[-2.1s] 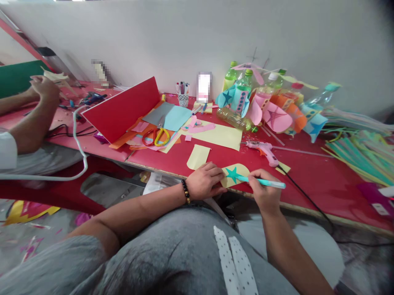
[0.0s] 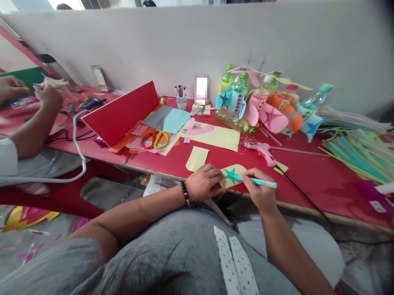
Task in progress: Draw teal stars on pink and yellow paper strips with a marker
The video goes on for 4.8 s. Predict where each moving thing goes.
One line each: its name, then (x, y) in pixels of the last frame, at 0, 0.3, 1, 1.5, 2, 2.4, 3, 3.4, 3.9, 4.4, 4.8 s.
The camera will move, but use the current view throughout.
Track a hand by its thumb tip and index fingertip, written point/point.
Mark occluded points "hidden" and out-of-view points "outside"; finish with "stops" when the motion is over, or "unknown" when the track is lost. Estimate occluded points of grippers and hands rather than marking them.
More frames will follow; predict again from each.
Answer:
teal marker: (254, 181) (269, 177) (262, 174) (259, 173) (258, 172) (261, 172) (262, 173) (265, 173) (268, 171) (258, 136) (255, 149)
yellow paper strip with filled teal star: (232, 175) (233, 175) (231, 175) (221, 174) (217, 113) (220, 105) (223, 108) (227, 131) (226, 154) stops
left hand: (227, 192)/(225, 179) (224, 189)/(226, 178) (216, 168)/(225, 154) (212, 158)/(220, 156) (219, 93)/(217, 92) (219, 73)/(219, 75) (222, 81)/(221, 85) (226, 117)/(229, 110) (226, 155)/(228, 152) (229, 192)/(229, 172) (228, 180)/(230, 174)
right hand: (244, 177)/(244, 180) (261, 170)/(257, 172) (252, 166)/(251, 160) (253, 166)/(251, 160) (252, 167)/(249, 161) (254, 166)/(251, 161) (254, 167)/(252, 163) (255, 166)/(254, 162) (264, 164)/(256, 162) (242, 139)/(244, 142) (239, 153)/(237, 153)

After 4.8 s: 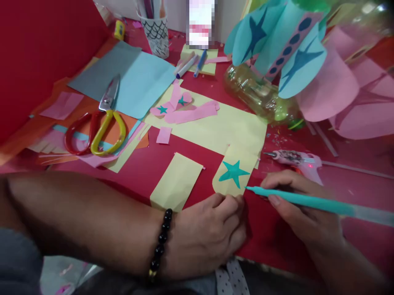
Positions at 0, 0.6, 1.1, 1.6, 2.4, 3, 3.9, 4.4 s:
teal marker: (320, 203) (307, 206) (308, 205) (308, 205) (308, 204) (307, 203) (309, 206) (285, 198)
right hand: (268, 191)/(264, 188) (261, 192)/(257, 192) (259, 193)/(255, 191) (258, 194)/(255, 192) (259, 194)/(257, 194) (260, 192)/(257, 192) (262, 188)/(259, 184) (252, 184)/(249, 179)

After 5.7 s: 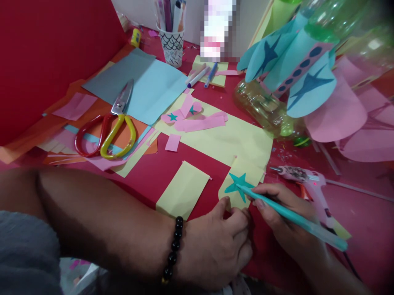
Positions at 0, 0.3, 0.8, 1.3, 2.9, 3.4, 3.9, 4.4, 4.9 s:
teal marker: (292, 216) (297, 220) (320, 234) (320, 229) (288, 285) (288, 284) outside (177, 248) (241, 289)
yellow paper strip with filled teal star: (239, 184) (239, 184) (239, 184) (239, 184) (241, 175) (236, 176) (192, 173) (144, 170) (186, 191)
plain yellow rounded paper strip: (183, 192) (183, 192) (183, 192) (183, 192) (183, 192) (183, 192) (183, 192) (188, 193) (237, 221)
left hand: (245, 254)/(244, 239) (245, 255)/(244, 240) (244, 255)/(243, 240) (242, 262)/(242, 238) (248, 156)/(246, 145) (234, 149)/(230, 143) (193, 137)/(186, 137) (144, 124)/(143, 129) (190, 147)/(188, 145)
right hand: (259, 200)/(255, 194) (261, 201)/(256, 197) (279, 210)/(275, 207) (277, 204)/(274, 201) (272, 270)/(271, 254) (272, 269)/(273, 255) (256, 279)/(261, 268) (171, 244)/(162, 233) (232, 270)/(227, 262)

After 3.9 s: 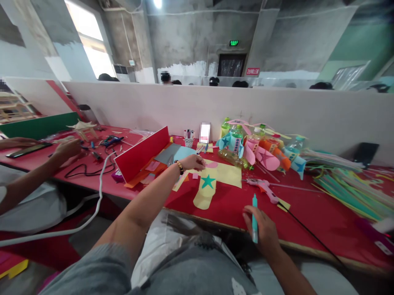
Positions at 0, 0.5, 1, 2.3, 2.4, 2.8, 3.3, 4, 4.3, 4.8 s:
teal marker: (255, 219) (208, 219) (243, 232) (244, 233) (244, 232) (243, 232) (244, 235) (243, 230) stops
yellow paper strip with filled teal star: (208, 181) (190, 181) (208, 187) (214, 195) stops
plain yellow rounded paper strip: (204, 198) (207, 197) (235, 208) stops
left hand: (206, 167)/(204, 168) (189, 165)/(187, 168) (206, 171)/(204, 172) (220, 225)/(223, 211) (219, 225)/(223, 212) (218, 224)/(223, 212) (217, 224)/(227, 214) (220, 225)/(228, 215) stops
right hand: (244, 215)/(243, 208) (204, 219)/(200, 211) (238, 228)/(232, 217) (241, 228)/(233, 216) (241, 228)/(233, 216) (240, 227)/(234, 214) (241, 228)/(233, 219) (238, 226)/(232, 213) (238, 226)/(232, 215) (237, 225)/(231, 212)

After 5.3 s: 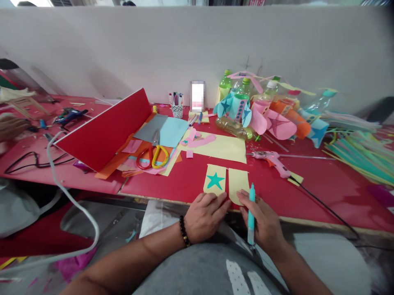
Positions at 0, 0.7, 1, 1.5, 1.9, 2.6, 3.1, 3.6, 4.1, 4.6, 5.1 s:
teal marker: (251, 215) (251, 215) (251, 215) (265, 208) (275, 189) (268, 187) (268, 187) (269, 189) (268, 192) (266, 196) (274, 189)
left hand: (224, 213)/(231, 201) (226, 213)/(234, 200) (230, 212)/(234, 202) (234, 209)/(236, 204) (235, 210)/(234, 206) (236, 201)/(235, 201) (236, 200)/(235, 201) (235, 200)/(234, 202) (235, 199)/(234, 203) (236, 201)/(234, 203) (236, 202)/(235, 204)
right hand: (244, 209)/(238, 196) (243, 210)/(236, 199) (244, 209)/(237, 198) (249, 201)/(244, 189) (258, 181)/(251, 176) (253, 180)/(251, 180) (251, 180)/(250, 180) (251, 183)/(249, 180) (249, 186)/(247, 183) (248, 191)/(246, 189) (255, 181)/(254, 180)

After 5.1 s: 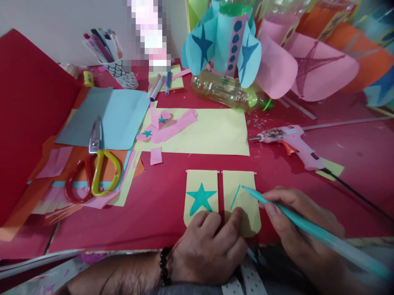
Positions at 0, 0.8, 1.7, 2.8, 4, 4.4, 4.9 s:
teal marker: (314, 232) (308, 230) (302, 227) (315, 240) (350, 260) (340, 244) (317, 243)
plain yellow rounded paper strip: (241, 202) (241, 202) (243, 211) (243, 213) (250, 200) (249, 202) (249, 197)
left hand: (236, 236)/(235, 238) (236, 235)/(235, 239) (240, 191)/(241, 188) (235, 187)/(242, 184) (233, 179)/(233, 179) (234, 205)/(241, 198) (234, 229)/(256, 213)
right hand: (270, 204)/(267, 202) (265, 204)/(262, 202) (265, 206)/(265, 207) (272, 215)/(272, 222) (293, 223)/(294, 220) (294, 216)/(288, 211) (276, 219)/(276, 214)

